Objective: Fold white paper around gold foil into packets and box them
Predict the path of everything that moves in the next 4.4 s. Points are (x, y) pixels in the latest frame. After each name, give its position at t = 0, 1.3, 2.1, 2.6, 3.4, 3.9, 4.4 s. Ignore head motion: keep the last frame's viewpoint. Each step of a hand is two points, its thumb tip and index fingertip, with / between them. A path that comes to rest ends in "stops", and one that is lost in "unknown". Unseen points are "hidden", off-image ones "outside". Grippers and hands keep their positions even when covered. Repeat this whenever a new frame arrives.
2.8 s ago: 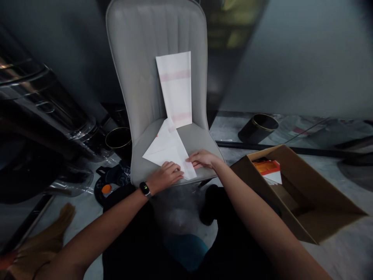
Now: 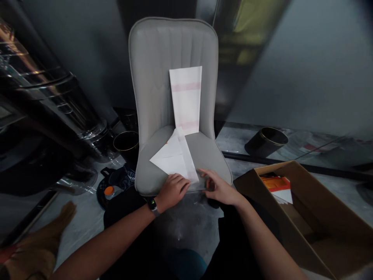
left hand: (190, 184)/(190, 185) (186, 177)/(187, 177) (186, 180)/(186, 175) (168, 171)/(168, 168) (152, 169)/(154, 157) (157, 166)/(163, 162) (181, 197)/(182, 192)
right hand: (200, 191)/(196, 171) (191, 175)/(198, 180) (192, 195)/(188, 181) (192, 192)/(190, 179) (193, 183)/(187, 184) (204, 182)/(199, 181) (199, 191)/(195, 190)

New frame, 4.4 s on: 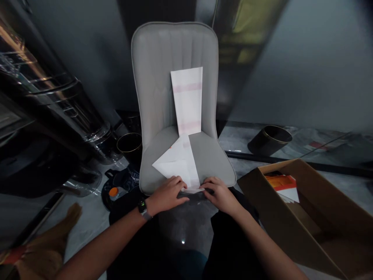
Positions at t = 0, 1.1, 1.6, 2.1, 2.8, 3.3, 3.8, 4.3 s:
left hand: (185, 196)/(186, 191) (188, 183)/(185, 188) (189, 184)/(186, 188) (186, 190)/(189, 188) (187, 189)/(190, 190) (190, 191)/(198, 190) (186, 193)/(199, 191) (188, 188)/(193, 187)
right hand: (203, 190)/(199, 189) (198, 186)/(197, 184) (199, 203)/(194, 187) (200, 203)/(193, 186) (205, 192)/(203, 189) (204, 191)/(201, 190) (205, 193)/(199, 188) (200, 201)/(191, 190)

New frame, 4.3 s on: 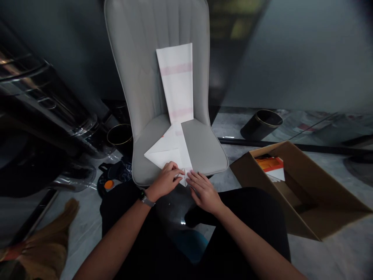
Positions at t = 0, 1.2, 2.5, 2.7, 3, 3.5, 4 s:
left hand: (180, 177)/(185, 176) (180, 188)/(185, 175) (178, 177)/(185, 174) (185, 186)/(185, 174) (185, 185)/(187, 173) (182, 178)/(187, 175) (185, 181)/(189, 173)
right hand: (193, 188)/(183, 178) (193, 184)/(187, 177) (190, 179)/(189, 168) (193, 177)/(191, 171) (193, 180)/(192, 174) (194, 179)/(192, 172) (196, 176)/(193, 172)

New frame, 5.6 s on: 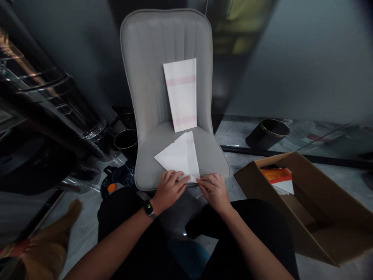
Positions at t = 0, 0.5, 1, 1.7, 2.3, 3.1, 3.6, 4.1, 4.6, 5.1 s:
white folded paper packet with orange marks: (181, 157) (186, 156) (177, 160) (173, 161) (174, 158) stops
left hand: (186, 185)/(191, 179) (169, 164)/(172, 163) (155, 146)/(153, 144) (162, 159)/(160, 146) (176, 175)/(179, 167) (157, 165)/(161, 163) (175, 179)/(177, 175) (183, 187)/(189, 179) (186, 185)/(191, 183) (185, 184)/(186, 185)
right hand: (198, 183)/(194, 182) (214, 170)/(223, 153) (211, 164)/(209, 158) (200, 161)/(192, 157) (207, 159)/(201, 146) (192, 178)/(188, 176) (198, 192)/(189, 180) (201, 187)/(192, 180) (199, 185)/(192, 180) (197, 183)/(192, 181)

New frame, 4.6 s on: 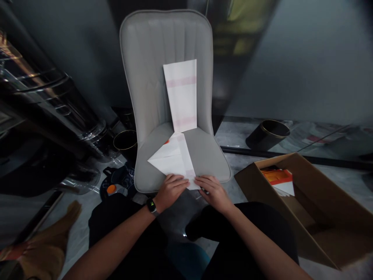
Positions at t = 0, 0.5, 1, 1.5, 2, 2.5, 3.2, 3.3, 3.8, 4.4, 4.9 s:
left hand: (186, 187)/(191, 186) (185, 187)/(186, 188) (184, 176)/(180, 182) (183, 179)/(187, 175) (182, 181)/(186, 177) (177, 182)/(181, 178) (183, 185)/(184, 186) (183, 185)/(187, 184) (186, 187)/(195, 181) (186, 181)/(189, 177) (184, 185)/(191, 185)
right hand: (199, 188)/(192, 182) (197, 185)/(192, 183) (192, 173)/(196, 182) (192, 173)/(195, 180) (188, 198)/(186, 181) (193, 196)/(191, 179) (201, 186)/(199, 183) (200, 187)/(197, 186) (202, 184)/(199, 180) (196, 189)/(190, 176) (197, 189)/(192, 175)

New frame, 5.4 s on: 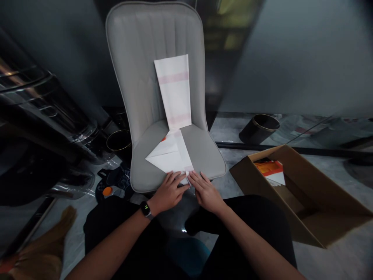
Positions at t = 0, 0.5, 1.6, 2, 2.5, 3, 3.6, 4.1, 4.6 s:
left hand: (182, 191)/(191, 187) (182, 189)/(190, 176) (180, 186)/(186, 176) (179, 182)/(188, 175) (175, 180)/(187, 175) (188, 200)/(189, 175) (178, 185)/(187, 172) (179, 181)/(186, 177) (178, 179)/(183, 178)
right hand: (199, 190)/(187, 176) (197, 191)/(187, 175) (195, 185)/(187, 176) (194, 183)/(187, 180) (199, 182)/(190, 181) (194, 184)/(186, 182) (197, 182)/(189, 183) (191, 186)/(184, 181) (191, 183)/(185, 179)

